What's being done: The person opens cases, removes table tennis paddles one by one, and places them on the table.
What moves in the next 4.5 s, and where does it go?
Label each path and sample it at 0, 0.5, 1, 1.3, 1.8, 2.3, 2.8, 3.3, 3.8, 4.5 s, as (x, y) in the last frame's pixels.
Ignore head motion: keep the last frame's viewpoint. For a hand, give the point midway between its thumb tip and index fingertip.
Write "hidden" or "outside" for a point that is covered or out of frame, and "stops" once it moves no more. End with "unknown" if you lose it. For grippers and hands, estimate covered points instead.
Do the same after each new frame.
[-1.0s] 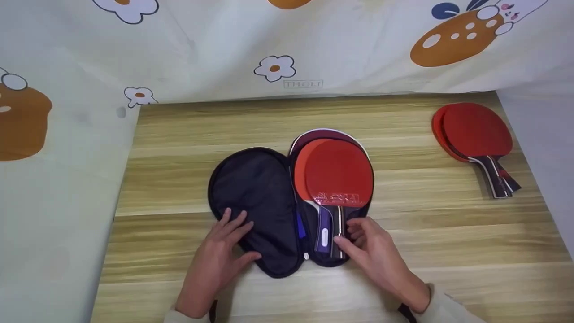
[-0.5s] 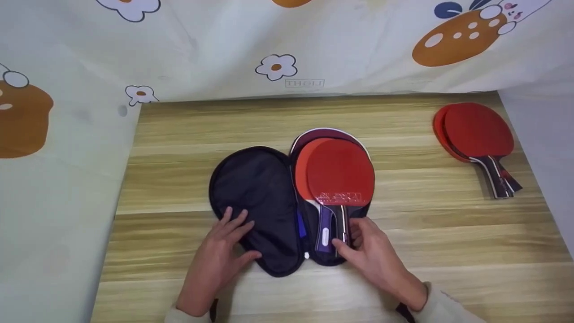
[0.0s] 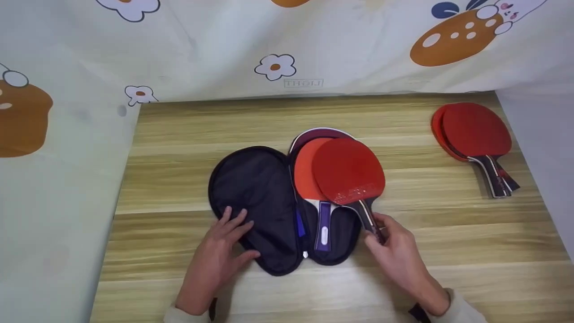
red paddle with dark striped handle: (351, 179) (358, 177) (394, 158) (423, 149) (441, 148) (439, 149) stops
right hand: (365, 226) (380, 217) (412, 200) (436, 187) (452, 183) (449, 187) (444, 193) (443, 192) (435, 182) (346, 213)

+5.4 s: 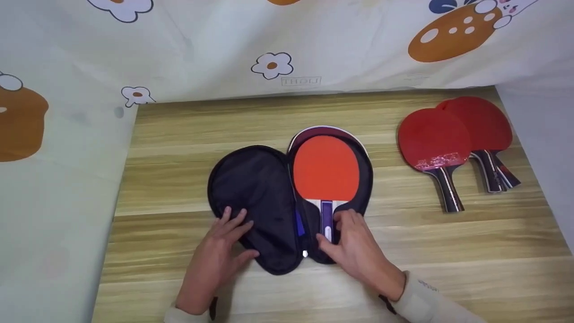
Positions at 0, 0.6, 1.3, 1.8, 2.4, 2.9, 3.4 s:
orange-red paddle with purple handle: (326, 177) (343, 175) (382, 150) (448, 145) (452, 152) (455, 157) (454, 157)
right hand: (323, 231) (365, 218) (405, 193) (461, 185) (466, 190) (470, 197) (465, 200)

